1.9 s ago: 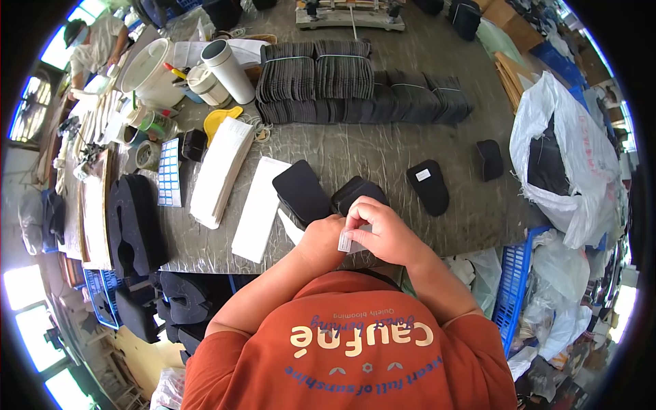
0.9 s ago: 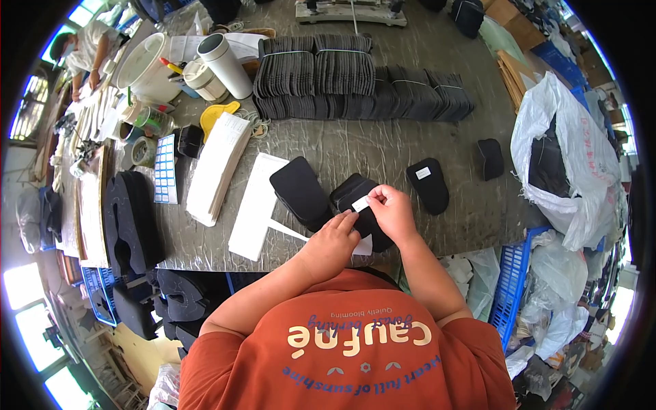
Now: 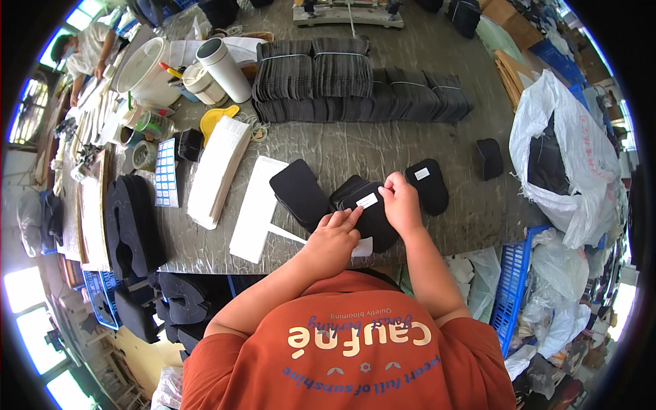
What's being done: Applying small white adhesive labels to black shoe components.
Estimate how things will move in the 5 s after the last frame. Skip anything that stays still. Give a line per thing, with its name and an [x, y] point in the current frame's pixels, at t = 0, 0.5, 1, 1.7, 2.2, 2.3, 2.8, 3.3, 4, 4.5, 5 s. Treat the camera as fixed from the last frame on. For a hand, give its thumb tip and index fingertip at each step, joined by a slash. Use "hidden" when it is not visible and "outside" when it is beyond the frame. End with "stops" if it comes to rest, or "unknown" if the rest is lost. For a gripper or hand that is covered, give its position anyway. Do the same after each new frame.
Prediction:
white label backing sheet: [360, 247] [347, 238] [346, 229] [302, 240] [299, 240] [299, 239] [303, 239] [354, 237] [350, 253] [309, 239] [347, 255]
black shoe pad: [373, 216] [425, 193] [425, 193] [425, 193] [425, 193] [425, 193] [425, 193] hidden hidden hidden hidden
black shoe pad: hidden [371, 218] [371, 218] [371, 218] [371, 218] [371, 218] [372, 218] [427, 188] stops
black shoe pad: hidden hidden hidden hidden hidden hidden hidden [370, 210] [370, 210] [370, 217] [385, 215]
small white label: [367, 201] [418, 183] [418, 183] [418, 183] [418, 183] [418, 183] [418, 183] hidden hidden hidden hidden
small white label: hidden hidden hidden [366, 207] [366, 205] [366, 205] [367, 203] [412, 180] [412, 180] [412, 180] hidden
small white label: hidden hidden hidden hidden hidden hidden hidden hidden [364, 207] [363, 205] [384, 196]
left hand: [347, 245]/[349, 240] [351, 218]/[347, 207] [345, 227]/[341, 217] [351, 246]/[346, 239] [354, 245]/[350, 236] [354, 246]/[350, 238] [355, 239]/[350, 234] [351, 216]/[347, 217] [353, 245]/[349, 238] [359, 244]/[351, 238] [348, 242]/[347, 237]
right hand: [379, 189]/[387, 188] [365, 233]/[370, 214] [354, 235]/[356, 220] [372, 201]/[373, 201] [371, 201]/[373, 202] [370, 202]/[373, 198] [377, 196]/[383, 193] [375, 218]/[377, 216] [368, 203]/[372, 202] [368, 204]/[372, 200] [395, 190]/[402, 189]

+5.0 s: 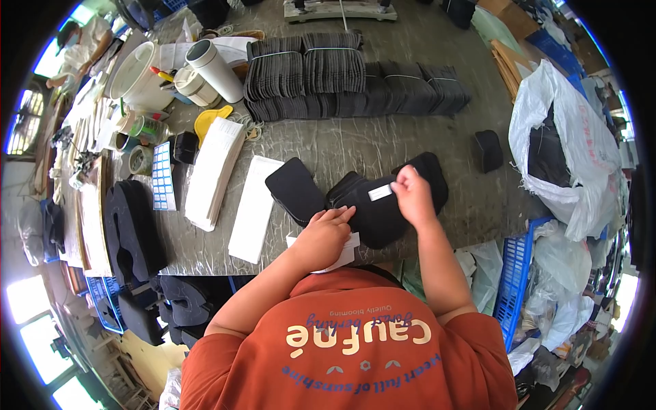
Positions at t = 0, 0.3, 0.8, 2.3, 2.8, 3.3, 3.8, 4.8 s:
white label backing sheet: [344, 252] [347, 241] [344, 250] [348, 245] [344, 255] [342, 256] [301, 240] [349, 217]
black shoe pad: [381, 211] [414, 187] [414, 187] hidden hidden hidden hidden hidden
black shoe pad: hidden hidden hidden [365, 213] [365, 213] [365, 213] [367, 215] [414, 189]
small white label: [380, 192] [405, 180] [405, 180] hidden hidden hidden hidden hidden
small white label: hidden hidden [362, 204] [411, 175] [411, 175] [411, 175] [411, 175] hidden
small white label: hidden hidden hidden [358, 216] [361, 204] [360, 205] [360, 202] [410, 174]
left hand: [345, 239]/[344, 234] [345, 221]/[343, 222] [347, 241]/[341, 237] [348, 225]/[343, 222] [352, 242]/[342, 236] [353, 241]/[343, 236] [360, 238]/[350, 233] [347, 222]/[342, 208]
right hand: [391, 185]/[398, 184] [382, 200]/[386, 194] [370, 199]/[373, 198] [390, 192]/[392, 186] [367, 198]/[371, 199] [365, 199]/[368, 199] [366, 198]/[375, 183] [348, 230]/[357, 215]

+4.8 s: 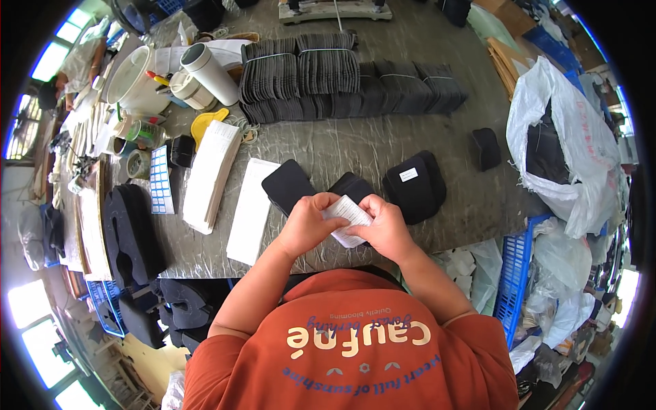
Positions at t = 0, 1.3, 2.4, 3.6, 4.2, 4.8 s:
white label backing sheet: [347, 218] [344, 251] [345, 243] [301, 238] [346, 244] [346, 231]
black shoe pad: [356, 193] [356, 193] [404, 193] [413, 190] [413, 190] hidden
black shoe pad: hidden hidden [361, 211] [361, 211] [364, 211] [412, 188]
small white label: hidden [355, 202] [401, 180] [405, 178] [405, 178] hidden
small white label: hidden hidden hidden [354, 200] [357, 196] [406, 174]
left hand: [345, 223]/[340, 209] [344, 244]/[340, 235] [346, 225]/[343, 221] [348, 239]/[345, 230] [348, 230]/[344, 228] [334, 213]/[330, 217]
right hand: [346, 230]/[355, 216] [360, 196]/[363, 195] [409, 174]/[417, 168] [358, 196]/[362, 195] [366, 186]/[373, 182] [358, 216]/[362, 216]

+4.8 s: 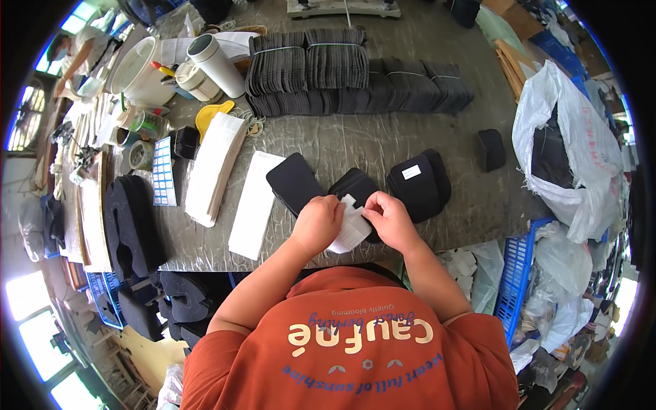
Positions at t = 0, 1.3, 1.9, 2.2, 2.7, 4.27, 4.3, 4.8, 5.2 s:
white label backing sheet: [350, 228] [304, 234] [350, 234] [337, 242] [345, 245] [346, 235] [347, 234] [341, 218] [341, 224]
black shoe pad: [360, 195] [365, 209] [416, 185] [416, 185] [416, 185] hidden hidden hidden hidden
small white label: hidden [358, 196] [414, 172] [414, 172] [414, 172] hidden hidden hidden hidden
small white label: hidden hidden [356, 208] [351, 210] [358, 201] [415, 169] stops
left hand: [338, 208]/[333, 213] [352, 232]/[350, 225] [347, 215]/[344, 214] [340, 208]/[330, 220] [349, 240]/[342, 229] [341, 207]/[335, 216] [339, 205]/[332, 218] [338, 214]/[329, 199] [335, 218]/[332, 208]
right hand: [361, 213]/[366, 212] [368, 194]/[377, 188] [389, 193]/[392, 188] [358, 208]/[362, 209] [364, 196]/[366, 196] [388, 200]/[399, 178] [373, 207]/[387, 183] [349, 225]/[354, 216] [350, 228]/[357, 217]

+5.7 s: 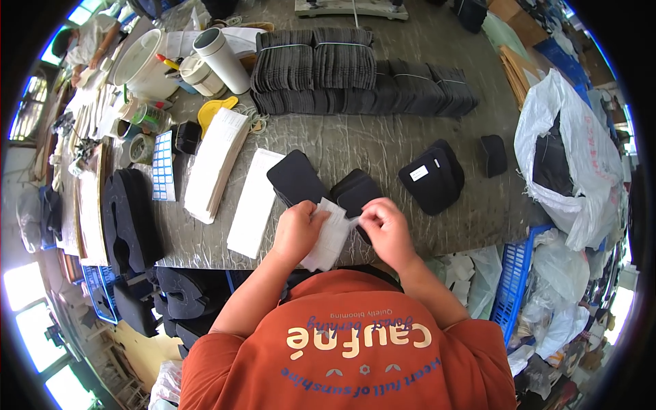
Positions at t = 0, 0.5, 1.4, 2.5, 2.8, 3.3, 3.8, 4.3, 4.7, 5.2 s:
white label backing sheet: [329, 236] [341, 259] [310, 230] [341, 256] [340, 258] [340, 256] [310, 229] [351, 246] [341, 252] [341, 259]
black shoe pad: [359, 198] [359, 198] [369, 209] [427, 185] [427, 185] [427, 185] [427, 185] hidden hidden hidden
black shoe pad: hidden hidden hidden [365, 212] [365, 212] [365, 212] [369, 211] [418, 190] stops
small white label: [354, 220] [361, 202] [362, 198] [418, 173] [418, 173] [418, 173] [418, 173] hidden hidden hidden
small white label: hidden hidden hidden [363, 202] [360, 202] [360, 200] [362, 198] [415, 177] stops
left hand: [325, 217]/[316, 222] [350, 241]/[343, 235] [356, 234]/[350, 228] [351, 237]/[346, 229] [350, 238]/[347, 229] [352, 236]/[347, 229] [357, 232]/[352, 226] [353, 227]/[351, 223] [346, 226]/[341, 224] [352, 235]/[347, 229]
right hand: [363, 216]/[364, 218] [367, 198]/[368, 200] [372, 190]/[384, 183] [367, 197]/[369, 197] [364, 196]/[365, 195] [364, 195]/[366, 195] [376, 187]/[384, 179] [427, 177]/[436, 167] [373, 202]/[375, 204] [365, 198]/[368, 197]

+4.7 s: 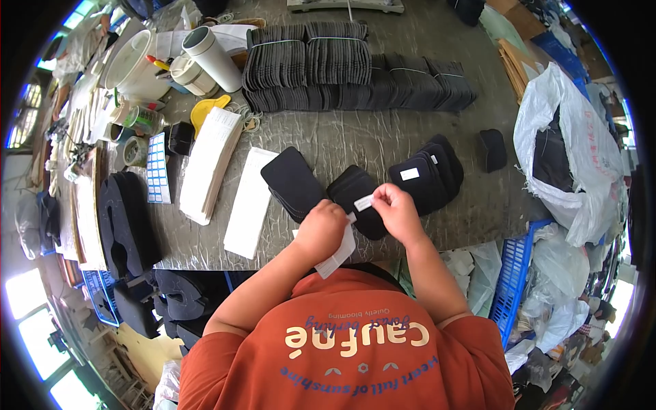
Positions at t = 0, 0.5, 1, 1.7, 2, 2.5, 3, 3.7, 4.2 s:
white label backing sheet: [339, 250] [339, 257] [305, 235] [349, 244] [340, 240] [345, 246] [345, 245] [344, 248] [349, 245]
black shoe pad: [361, 205] [361, 205] [365, 207] [413, 185] [413, 185] [413, 185] [413, 185] [413, 185] hidden
black shoe pad: hidden hidden hidden [358, 200] [358, 200] [358, 200] [358, 200] [362, 204] [405, 187]
small white label: [364, 203] [358, 198] [358, 195] [409, 174] [409, 174] [409, 174] [409, 174] [409, 174] hidden
small white label: hidden hidden hidden [359, 212] [354, 210] [354, 194] [356, 192] [356, 191] [400, 178]
left hand: [343, 224]/[339, 222] [350, 233]/[345, 227] [350, 232]/[348, 225] [349, 218]/[346, 216] [338, 207]/[333, 220] [346, 231]/[340, 224] stops
right hand: [370, 199]/[372, 201] [363, 194]/[366, 193] [364, 193]/[373, 187] [392, 193]/[395, 187] [363, 208]/[367, 207] [359, 192]/[363, 192] [361, 190]/[365, 191] [365, 187]/[374, 184] [409, 179]/[414, 168]

